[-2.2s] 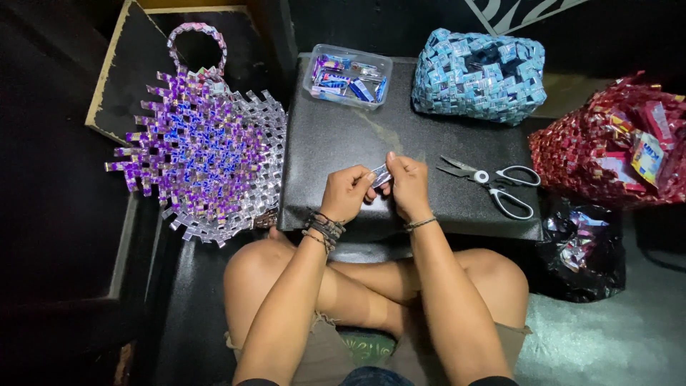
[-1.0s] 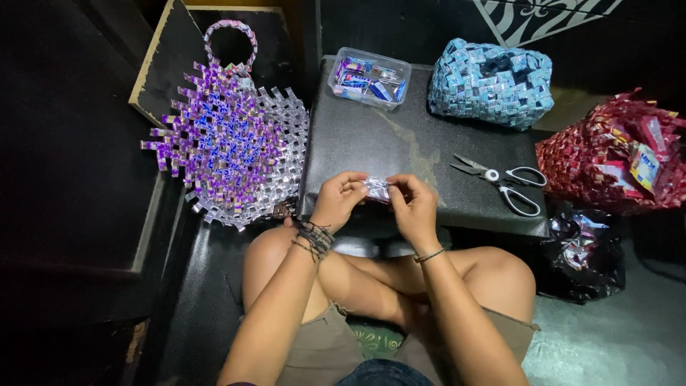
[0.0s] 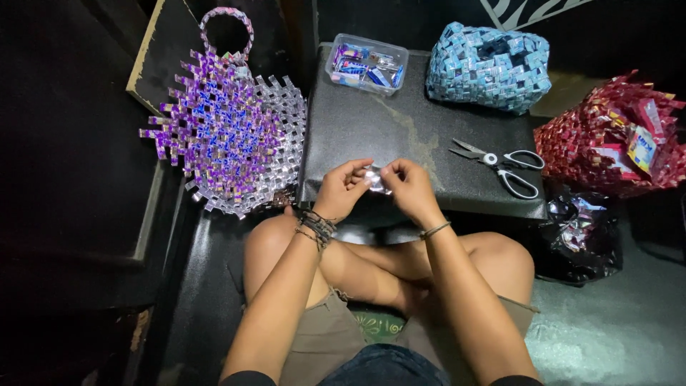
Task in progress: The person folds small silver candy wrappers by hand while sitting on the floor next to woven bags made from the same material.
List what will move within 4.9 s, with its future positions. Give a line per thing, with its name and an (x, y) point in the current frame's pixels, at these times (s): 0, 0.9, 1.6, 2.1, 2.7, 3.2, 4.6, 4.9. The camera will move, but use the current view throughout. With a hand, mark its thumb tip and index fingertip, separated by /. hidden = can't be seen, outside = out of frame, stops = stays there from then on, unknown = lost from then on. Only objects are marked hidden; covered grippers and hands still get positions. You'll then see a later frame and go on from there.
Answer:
small silver and blue wrapper: (375, 179) (378, 166) (376, 164) (373, 172) (379, 176) (385, 180) (411, 182) (410, 181)
left hand: (369, 182)/(370, 161) (367, 170)/(369, 152) (362, 167)/(367, 149) (358, 168)/(367, 162) (364, 173)/(368, 175) (373, 171)/(380, 168) (400, 186)/(402, 170) (404, 193)/(399, 170)
right hand: (385, 171)/(385, 177) (385, 158)/(384, 170) (385, 160)/(385, 173) (376, 187)/(384, 181) (383, 184)/(399, 165) (398, 185)/(395, 165) (428, 198)/(425, 180) (414, 191)/(424, 173)

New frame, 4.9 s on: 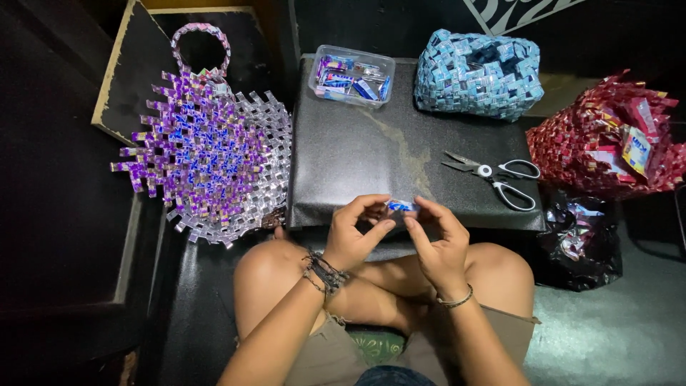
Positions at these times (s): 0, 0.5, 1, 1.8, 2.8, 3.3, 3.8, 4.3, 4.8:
small silver and blue wrapper: (401, 208) (402, 212) (404, 215) (403, 224) (412, 227) (408, 234) (412, 284) (418, 247) (419, 252)
left hand: (395, 221)/(389, 197) (390, 216)/(385, 197) (392, 219)/(389, 202) (394, 228)/(398, 221) (401, 233)/(405, 233) (398, 236)/(403, 239) (403, 282)/(405, 279) (411, 250)/(416, 248) (415, 248)/(403, 251)
right hand: (406, 219)/(415, 199) (409, 216)/(425, 203) (413, 221)/(427, 209) (408, 233)/(402, 221) (425, 237)/(419, 236) (416, 245)/(409, 242) (428, 282)/(432, 284) (435, 249)/(428, 254) (438, 250)/(429, 252)

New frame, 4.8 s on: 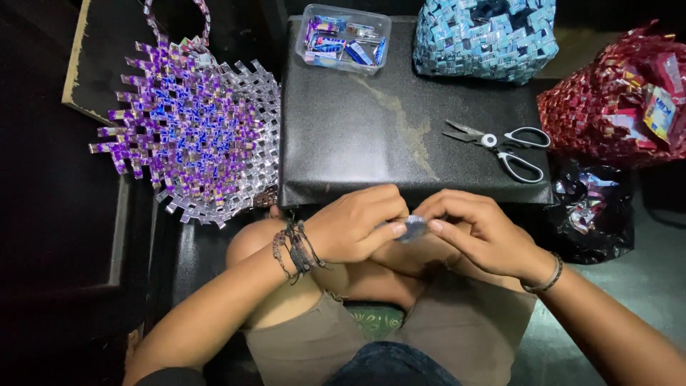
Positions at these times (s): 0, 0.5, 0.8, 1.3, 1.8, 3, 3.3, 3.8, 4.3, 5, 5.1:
small silver and blue wrapper: (412, 227) (403, 228) (407, 221) (414, 231) (403, 217) (403, 227) (398, 237) (401, 222) (392, 214) (391, 200) (389, 200)
left hand: (406, 224)/(394, 227) (401, 219)/(390, 222) (402, 219)/(407, 202) (406, 218)/(401, 224) (396, 206)/(391, 211) (404, 231)/(399, 227) (399, 228)/(385, 226) (396, 219)/(398, 213) (383, 206)/(385, 200) (390, 213)/(388, 216) (385, 211)/(385, 218)
right hand: (433, 225)/(423, 228) (421, 229)/(414, 229) (431, 218)/(426, 227) (435, 225)/(437, 235) (410, 225)/(410, 216) (416, 230)/(420, 237) (419, 238)/(425, 245) (414, 233)/(412, 232) (403, 228)/(406, 227) (396, 224)/(386, 217) (401, 223)/(388, 213)

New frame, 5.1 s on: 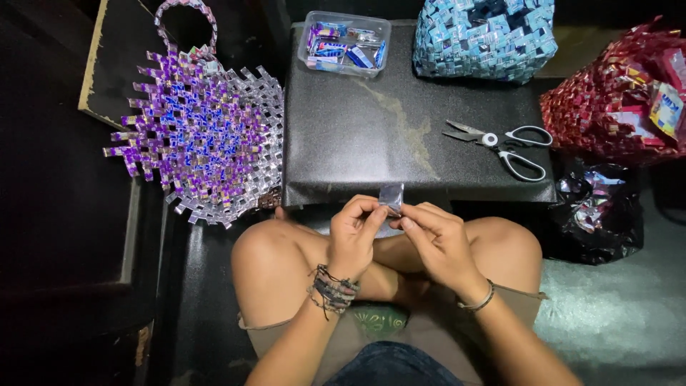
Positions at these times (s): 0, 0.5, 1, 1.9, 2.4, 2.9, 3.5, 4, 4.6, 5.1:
small silver and blue wrapper: (391, 198) (395, 203) (394, 202) (395, 207) (397, 200) (400, 208) (397, 203) (398, 206) (403, 206) (398, 203)
left hand: (387, 210)/(388, 216) (383, 205)/(392, 216) (380, 199)/(387, 210) (377, 198)/(383, 213) (395, 209)/(393, 218) (399, 212)/(397, 221) (392, 207)/(390, 219) (389, 207)/(389, 222) (406, 215)/(395, 226) (400, 211)/(394, 225)
right hand: (403, 221)/(390, 211) (403, 213)/(398, 208) (400, 212)/(395, 203) (412, 214)/(406, 215) (401, 215)/(403, 216) (408, 216)/(401, 228) (403, 216)/(403, 228) (398, 221)/(402, 226) (412, 211)/(410, 227) (403, 213)/(403, 219)

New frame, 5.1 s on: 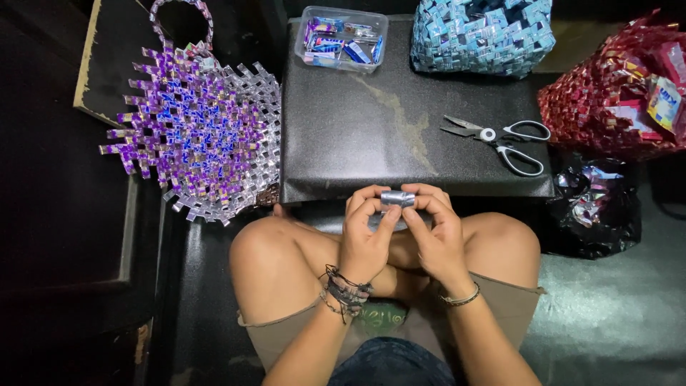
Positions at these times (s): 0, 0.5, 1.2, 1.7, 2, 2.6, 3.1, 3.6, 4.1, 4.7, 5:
small silver and blue wrapper: (398, 200) (397, 203) (396, 208) (396, 204) (403, 208) (404, 210) (417, 212) (424, 242) (401, 234) (418, 236) (418, 235)
left hand: (399, 208)/(393, 222) (396, 208)/(397, 222) (402, 217)/(410, 217) (400, 216)/(404, 223) (406, 219)/(412, 224) (409, 222)/(412, 223) (416, 224)/(419, 216) (405, 236)/(412, 225) (408, 226)/(403, 215) (397, 243)/(401, 199) (425, 237)/(422, 222)
right hand: (402, 211)/(403, 217) (406, 210)/(403, 221) (410, 209)/(409, 217) (404, 216)/(407, 210) (411, 219)/(413, 213) (408, 221)/(413, 211) (424, 218)/(424, 212) (432, 246)/(433, 240) (416, 238)/(416, 240) (437, 244)/(437, 240) (435, 245)/(435, 238)

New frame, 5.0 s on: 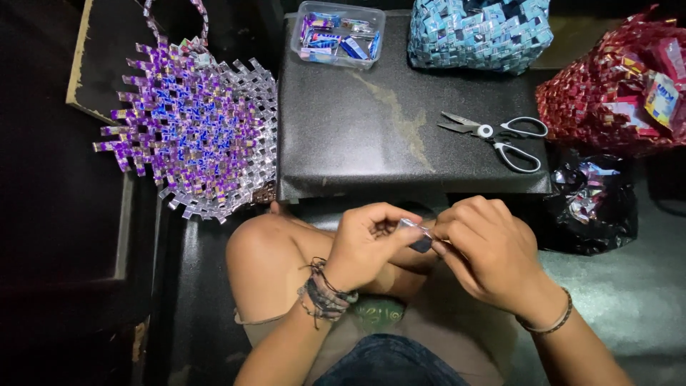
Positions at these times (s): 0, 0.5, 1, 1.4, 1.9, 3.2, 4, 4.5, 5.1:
small silver and blue wrapper: (416, 235) (409, 223) (407, 223) (407, 222) (398, 221) (388, 211) stops
left hand: (422, 237)/(420, 221) (418, 230)/(419, 209) (402, 210)/(408, 223) (399, 210)/(406, 220) (390, 207)/(401, 219) (379, 202)/(385, 211) (377, 202)/(375, 200) (367, 197)/(373, 194) (370, 196)/(375, 193)
right hand: (433, 245)/(432, 238) (428, 233)/(435, 233) (434, 229)/(427, 229) (413, 235)/(413, 220) (412, 229)/(413, 225) (397, 209)/(396, 214) (388, 208)/(388, 214) (403, 196)/(393, 210) (397, 200)/(391, 203)

